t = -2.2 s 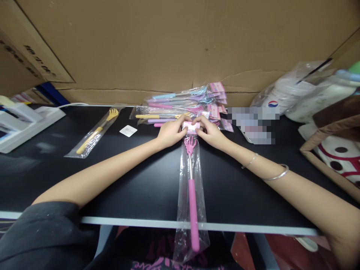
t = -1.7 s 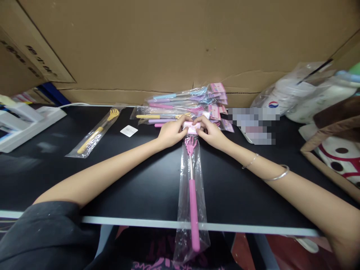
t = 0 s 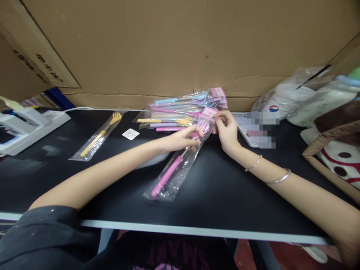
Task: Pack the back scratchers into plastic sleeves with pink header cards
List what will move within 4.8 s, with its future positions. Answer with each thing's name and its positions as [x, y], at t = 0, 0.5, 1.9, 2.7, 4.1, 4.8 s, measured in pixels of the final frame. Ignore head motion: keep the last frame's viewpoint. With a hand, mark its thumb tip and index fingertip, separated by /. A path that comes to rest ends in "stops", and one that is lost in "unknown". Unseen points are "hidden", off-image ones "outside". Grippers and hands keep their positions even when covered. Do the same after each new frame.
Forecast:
pink back scratcher in plastic sleeve: [179, 159] [179, 114] [186, 112] stops
yellow back scratcher in plastic sleeve: [100, 136] [100, 136] [100, 136] [100, 136] [200, 190] [203, 193]
left hand: [201, 143]/[202, 137] [176, 122]/[180, 113] [187, 110]/[194, 107] [113, 138]/[114, 126] [193, 186]/[204, 188] [203, 187]/[205, 189]
right hand: [213, 115]/[216, 117] [209, 118]/[214, 119] [192, 142]/[188, 148] [191, 143]/[188, 148] [197, 135]/[192, 140] [198, 133]/[193, 138]

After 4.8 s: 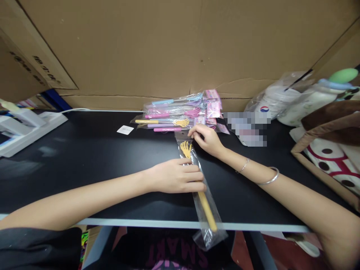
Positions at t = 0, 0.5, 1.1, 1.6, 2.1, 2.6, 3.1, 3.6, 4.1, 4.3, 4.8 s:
yellow back scratcher in plastic sleeve: [198, 187] [190, 191] [181, 190] [186, 182] [191, 187] [191, 187] [191, 191] [188, 185] stops
left hand: [198, 183]/[201, 186] [196, 185]/[193, 188] [194, 172]/[196, 179] [190, 166]/[193, 169] [190, 164]/[196, 171] [179, 141]/[183, 141] [188, 134]/[186, 131] [185, 125]/[182, 132] [184, 129]/[184, 133] [185, 131]/[183, 133] [184, 127]/[182, 132]
right hand: [194, 132]/[189, 137] [190, 141]/[176, 141] [182, 153]/[177, 152] [195, 138]/[186, 140] [188, 140]/[185, 137] [190, 137]/[187, 136] [193, 131]/[191, 129] [190, 134]/[189, 129] [193, 127]/[193, 130] [194, 129]/[194, 128] [192, 133]/[190, 130]

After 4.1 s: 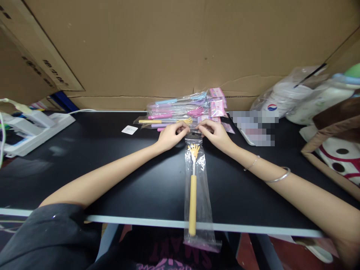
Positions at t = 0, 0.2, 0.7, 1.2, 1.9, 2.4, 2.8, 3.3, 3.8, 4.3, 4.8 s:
left hand: [188, 129]/[187, 133] [189, 130]/[187, 133] [188, 127]/[186, 131] [189, 128]/[187, 131] [191, 129]/[185, 132] [187, 127]/[183, 129] [187, 127]/[184, 129] [187, 127]/[183, 129] [172, 121]/[173, 121] [129, 133]/[132, 126] [133, 134]/[126, 128]
right hand: [197, 127]/[196, 130] [198, 129]/[198, 128] [196, 133]/[194, 130] [194, 135]/[191, 130] [194, 134]/[196, 134] [194, 133]/[194, 136] [195, 131]/[195, 133] [192, 136]/[192, 137] stops

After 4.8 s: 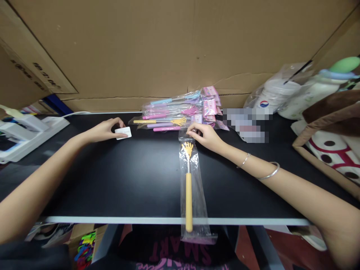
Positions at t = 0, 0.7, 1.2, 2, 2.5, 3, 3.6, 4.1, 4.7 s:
small white label: [123, 133] [177, 125] [187, 126] [190, 124] [190, 124] [190, 123] [190, 125] [193, 121] [192, 123]
left hand: [129, 135]/[122, 129] [176, 125]/[168, 121] [186, 123]/[180, 126] [187, 129]/[185, 126] [187, 129]/[182, 130] [186, 129]/[185, 127] [185, 128]/[185, 127] stops
right hand: [188, 133]/[188, 135] [188, 132]/[186, 133] [188, 134]/[185, 131] [190, 126]/[187, 128] [188, 129]/[187, 126] [189, 126]/[191, 127] [190, 126]/[195, 132] [194, 121]/[194, 125] [194, 122]/[194, 125]

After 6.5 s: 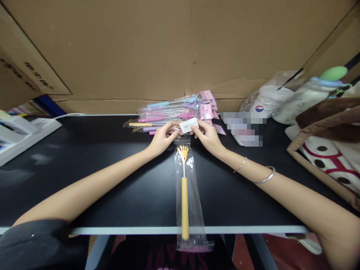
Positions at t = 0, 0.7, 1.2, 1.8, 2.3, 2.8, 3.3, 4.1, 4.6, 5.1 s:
small white label: [189, 125] [187, 128] [186, 129] [185, 129] [185, 130] [184, 131] [184, 130] [182, 132] [183, 134] [182, 136]
right hand: [189, 126]/[190, 131] [187, 128]/[190, 133] [187, 130]/[193, 135] [187, 133]/[188, 130] [191, 129]/[191, 129] [187, 133]/[190, 134] [189, 130]/[187, 128] [187, 135]/[183, 129] [187, 137]/[184, 131] [187, 136]/[184, 133]

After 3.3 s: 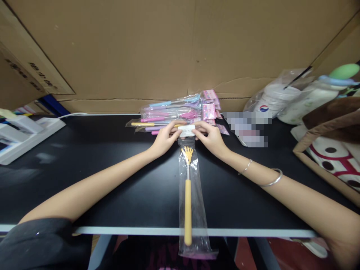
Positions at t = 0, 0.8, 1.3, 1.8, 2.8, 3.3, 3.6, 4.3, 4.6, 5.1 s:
small white label: [187, 130] [185, 132] [185, 134] [185, 136] [184, 140] [184, 139] stops
left hand: [183, 130]/[186, 125] [183, 131]/[182, 123] [183, 130]/[183, 123] [181, 127]/[184, 125] [180, 127]/[183, 123] [179, 122]/[182, 123] [184, 130]/[184, 127] [185, 137]/[186, 130] [187, 140]/[187, 130] [184, 140]/[186, 130]
right hand: [192, 130]/[190, 128] [190, 136]/[186, 129] [190, 137]/[187, 131] [190, 137]/[186, 133] [186, 140]/[184, 136] [189, 135]/[189, 132] [192, 133]/[189, 134] [190, 139]/[186, 135] stops

